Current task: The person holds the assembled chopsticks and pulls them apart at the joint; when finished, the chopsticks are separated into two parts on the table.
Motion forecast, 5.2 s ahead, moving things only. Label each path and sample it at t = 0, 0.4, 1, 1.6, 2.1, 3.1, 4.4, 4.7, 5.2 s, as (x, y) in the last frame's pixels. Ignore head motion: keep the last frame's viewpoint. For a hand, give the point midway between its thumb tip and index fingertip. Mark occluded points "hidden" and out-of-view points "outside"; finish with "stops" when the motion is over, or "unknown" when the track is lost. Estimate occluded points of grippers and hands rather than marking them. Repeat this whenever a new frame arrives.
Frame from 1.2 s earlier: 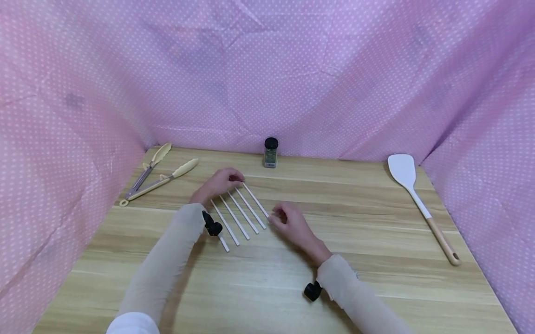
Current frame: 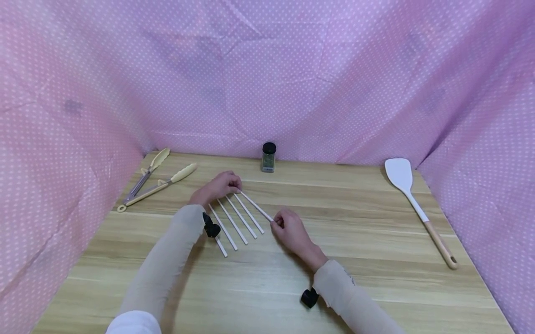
white chopstick thin tip half: (248, 199) (248, 197) (250, 195) (254, 195) (256, 197) (256, 193) (259, 187) stops
white chopstick thick handle half: (267, 216) (270, 212) (273, 205) (279, 202) (279, 202) (281, 199) (285, 193) stops
left hand: (237, 192) (236, 191) (240, 192) (250, 197) (257, 201) (259, 197) (262, 190) stops
right hand: (271, 225) (275, 219) (279, 211) (281, 205) (271, 203) (273, 200) (279, 193) stops

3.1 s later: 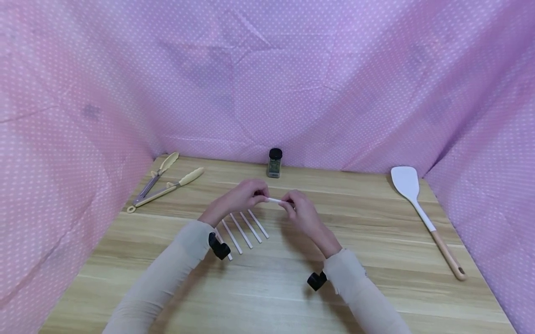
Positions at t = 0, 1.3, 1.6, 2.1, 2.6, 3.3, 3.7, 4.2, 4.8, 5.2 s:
white chopstick thin tip half: (262, 197) (266, 191) (267, 190) (267, 189) (191, 165) (245, 175) (267, 182) (284, 188) (289, 187) (290, 188)
white chopstick thick handle half: (287, 203) (291, 197) (292, 196) (293, 194) (359, 192) (348, 187) (335, 188) (323, 191) stops
left hand: (265, 201) (268, 194) (269, 193) (269, 192) (194, 168) (248, 175) (269, 182) (286, 189) stops
right hand: (278, 204) (285, 197) (286, 197) (288, 196) (359, 195) (349, 188) (334, 189) (319, 192) stops

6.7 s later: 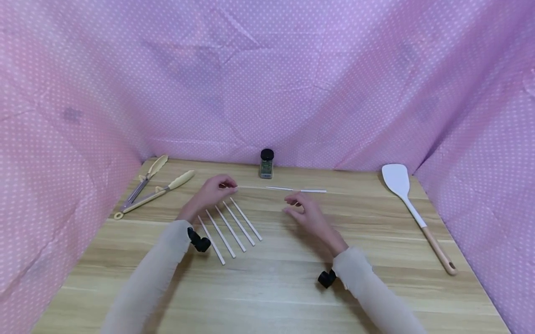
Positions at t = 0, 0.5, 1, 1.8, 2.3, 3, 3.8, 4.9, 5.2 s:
white chopstick thin tip half: (238, 208) (238, 208) (238, 208) (237, 210) (240, 207) (244, 205) (252, 206) stops
white chopstick thick handle half: (254, 229) (254, 229) (254, 229) (256, 230) (263, 224) (271, 213) (278, 211) stops
left hand: (234, 188) (231, 197) (230, 200) (231, 203) (231, 202) (235, 203) (246, 206) (255, 209) (256, 209)
right hand: (283, 206) (264, 228) (258, 238) (258, 240) (264, 230) (276, 218) (279, 214) (266, 213) (266, 212)

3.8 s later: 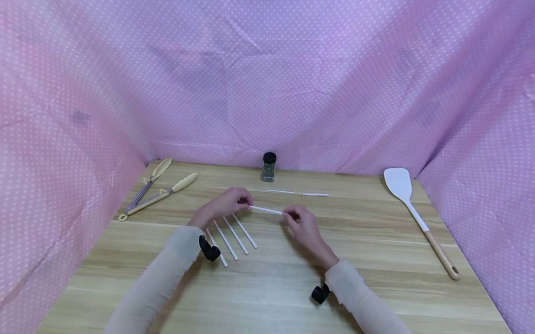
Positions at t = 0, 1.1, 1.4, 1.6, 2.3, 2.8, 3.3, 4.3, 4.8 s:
white chopstick thin tip half: (255, 208) (255, 208) (255, 207) (256, 207) (226, 188) (272, 199) (280, 199) stops
white chopstick thick handle half: (281, 213) (280, 214) (280, 213) (282, 212) (333, 199) (321, 204) stops
left hand: (249, 209) (257, 211) (259, 212) (260, 212) (229, 191) (277, 201) (284, 202) (285, 202) (281, 199)
right hand: (282, 216) (268, 215) (268, 214) (270, 213) (326, 199) (314, 205) (315, 204) (312, 203) (311, 200)

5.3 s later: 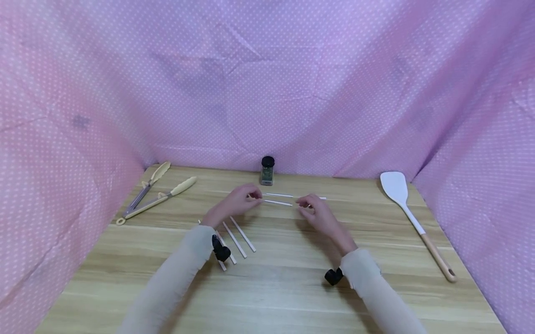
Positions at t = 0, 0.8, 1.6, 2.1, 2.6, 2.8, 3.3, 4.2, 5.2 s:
white chopstick thin tip half: (232, 220) (232, 220) (232, 220) (231, 219) (233, 220) (234, 220) (237, 217) (250, 217) (253, 221)
white chopstick thick handle half: (247, 240) (247, 240) (247, 240) (249, 240) (254, 237) (257, 234) (263, 226) (274, 222) (277, 223)
left hand: (260, 201) (227, 206) (226, 214) (226, 217) (226, 217) (227, 216) (233, 219) (248, 218) (255, 221)
right hand: (296, 207) (262, 234) (247, 248) (248, 249) (254, 243) (257, 238) (265, 229) (268, 224) (266, 224)

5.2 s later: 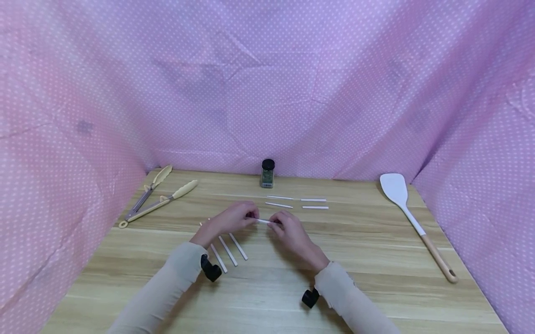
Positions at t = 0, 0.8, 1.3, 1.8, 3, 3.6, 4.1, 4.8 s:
white chopstick thin tip half: (252, 219) (255, 215) (253, 214) (184, 193) (264, 207) (276, 213) stops
white chopstick thick handle half: (278, 225) (281, 219) (280, 219) (348, 208) (324, 214) (319, 216) stops
left hand: (255, 223) (257, 219) (255, 216) (184, 196) (263, 209) (276, 215) stops
right hand: (266, 225) (271, 221) (271, 219) (344, 209) (325, 216) (318, 218) stops

